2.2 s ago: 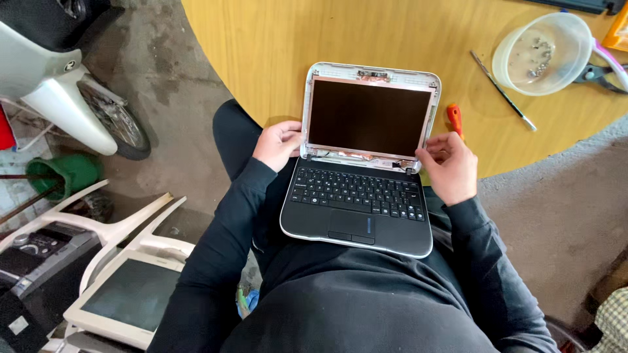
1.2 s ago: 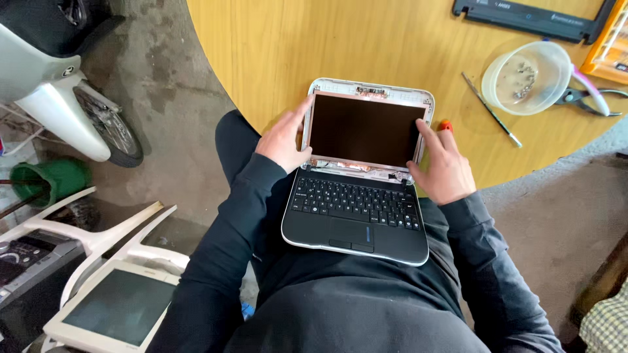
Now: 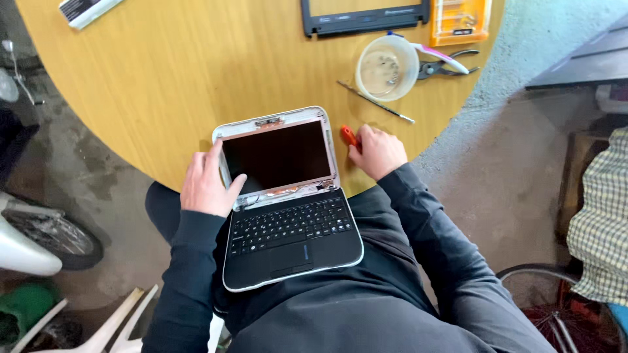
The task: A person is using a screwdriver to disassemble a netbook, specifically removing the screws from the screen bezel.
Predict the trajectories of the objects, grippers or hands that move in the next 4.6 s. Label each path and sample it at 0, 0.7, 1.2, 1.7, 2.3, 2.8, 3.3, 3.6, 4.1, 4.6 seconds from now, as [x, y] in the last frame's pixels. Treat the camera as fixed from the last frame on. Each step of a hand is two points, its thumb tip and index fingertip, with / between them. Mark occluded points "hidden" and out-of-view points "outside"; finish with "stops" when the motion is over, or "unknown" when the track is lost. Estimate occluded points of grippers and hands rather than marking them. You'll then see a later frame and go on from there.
red and orange screwdriver: [350, 138] [384, 124] [372, 184] [406, 146] [385, 139] [391, 141] [312, 179] [307, 193] [302, 194] [299, 197]
clear plastic tub of screws: [387, 69] [388, 77] [369, 146] stops
left hand: [242, 178]/[220, 141] [243, 198]/[227, 176] [222, 200]/[209, 190] [212, 215]/[186, 200] [212, 214]/[180, 196] [208, 207]/[181, 196] [270, 208]/[277, 185] [272, 218]/[279, 200] [270, 218]/[274, 206] [267, 219]/[270, 215]
right hand: [351, 149]/[363, 144] [385, 116]/[385, 117] [372, 175]/[370, 171] [397, 140]/[392, 143] [381, 137]/[384, 135] [393, 138]/[394, 137] [323, 169]/[322, 169] [321, 181]/[317, 180] [316, 183]/[314, 183] [313, 184]/[314, 185]

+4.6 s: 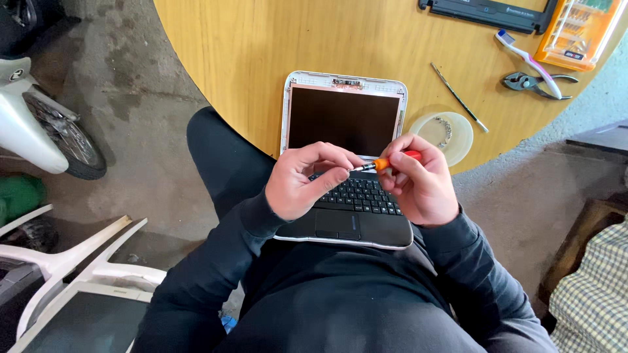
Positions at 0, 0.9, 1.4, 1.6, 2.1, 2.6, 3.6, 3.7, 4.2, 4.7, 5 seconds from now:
red and orange screwdriver: [387, 162] [395, 169] [393, 171] [391, 176] [393, 175] [361, 129] [305, 78] [305, 78] [303, 79] [302, 86] [299, 83]
left hand: [349, 173]/[353, 170] [345, 174]/[349, 172] [343, 174]/[346, 172] [343, 173]/[346, 171] [343, 171]/[347, 167] [289, 111]/[281, 102] [290, 97]/[288, 92] stops
right hand: [393, 156]/[391, 157] [389, 167]/[402, 164] [383, 170]/[399, 164] [380, 177]/[394, 174] [376, 180]/[407, 162] [347, 133]/[371, 112] [300, 82]/[306, 69] [301, 83]/[306, 70] [301, 84]/[305, 72] [299, 86]/[302, 85] [301, 79]/[315, 77]

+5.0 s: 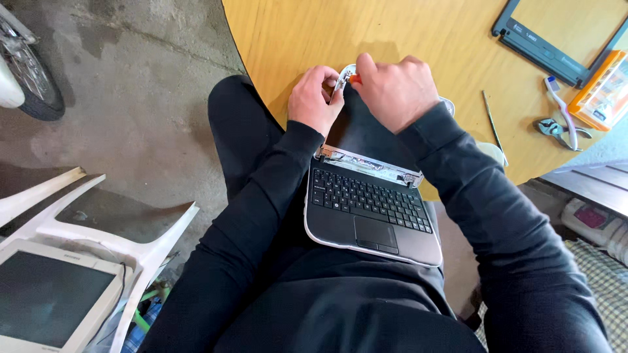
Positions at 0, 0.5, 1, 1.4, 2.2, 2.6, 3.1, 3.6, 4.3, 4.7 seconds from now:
right hand: [358, 75]/[377, 78] [368, 71]/[372, 86] [352, 82]/[367, 85] [342, 89]/[357, 78] [353, 84]/[363, 84] [356, 81]/[367, 82] [354, 81]/[363, 78] [370, 76]/[371, 81] [364, 75]/[366, 82] [358, 80]/[359, 86]

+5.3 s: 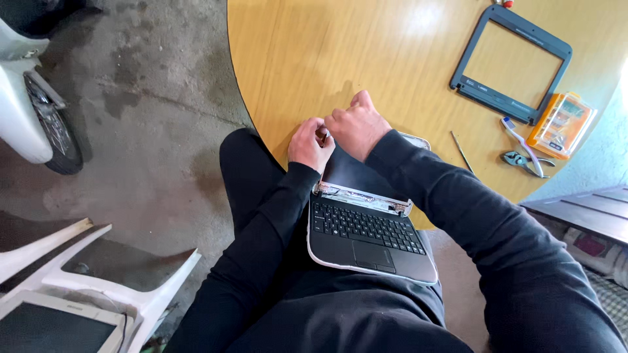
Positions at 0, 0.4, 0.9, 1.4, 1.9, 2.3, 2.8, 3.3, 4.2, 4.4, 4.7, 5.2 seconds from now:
small netbook with exposed screen: [363, 200] [367, 203] [356, 200] [359, 202] [363, 202] [366, 202] [365, 201] [376, 199] [356, 197] [359, 197] stops
red and orange screwdriver: hidden [398, 136] [483, 219] [478, 203] [479, 198] [472, 191] [479, 194] [447, 224] [440, 223] stops
left hand: [328, 139]/[323, 131] [333, 137]/[334, 131] [324, 133]/[330, 127] [328, 134]/[332, 127] [335, 136]/[335, 130] [336, 135]/[335, 131] [336, 136]/[335, 131] [382, 159]/[384, 156] [400, 198]/[406, 189] [402, 199]/[405, 191] [402, 200]/[406, 193] [407, 199]/[406, 195]
right hand: [338, 125]/[340, 129] [395, 143]/[401, 130] [491, 220]/[489, 214] [476, 202]/[482, 199] [478, 198]/[483, 196] [470, 192]/[477, 189] [480, 196]/[484, 192] [450, 228]/[452, 220] [439, 226]/[441, 220] stops

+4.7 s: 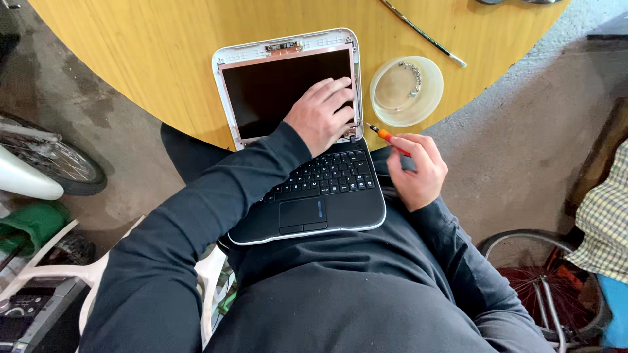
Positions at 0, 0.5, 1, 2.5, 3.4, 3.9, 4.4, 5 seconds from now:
red and orange screwdriver: [390, 139] [387, 138] [386, 136] [385, 136] [376, 130] [367, 125] stops
right hand: [395, 144]/[390, 138] [394, 143]/[388, 137] [391, 142]/[387, 135] [391, 142]/[385, 135] [385, 139]/[381, 133] [374, 134]/[382, 140] [376, 129]/[381, 134] [366, 130]/[376, 139]

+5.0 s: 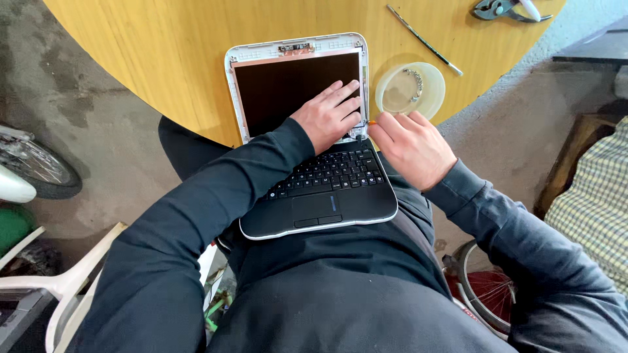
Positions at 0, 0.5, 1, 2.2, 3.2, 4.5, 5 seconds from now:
red and orange screwdriver: [372, 123] [371, 122] [374, 122] [398, 141] [395, 140] [395, 141] [389, 141]
right hand: [374, 130]/[383, 139] [385, 127]/[386, 133] [385, 128]/[388, 132] [395, 142]/[399, 131] [391, 139]/[395, 130] [389, 142]/[393, 135] [388, 144]/[389, 140]

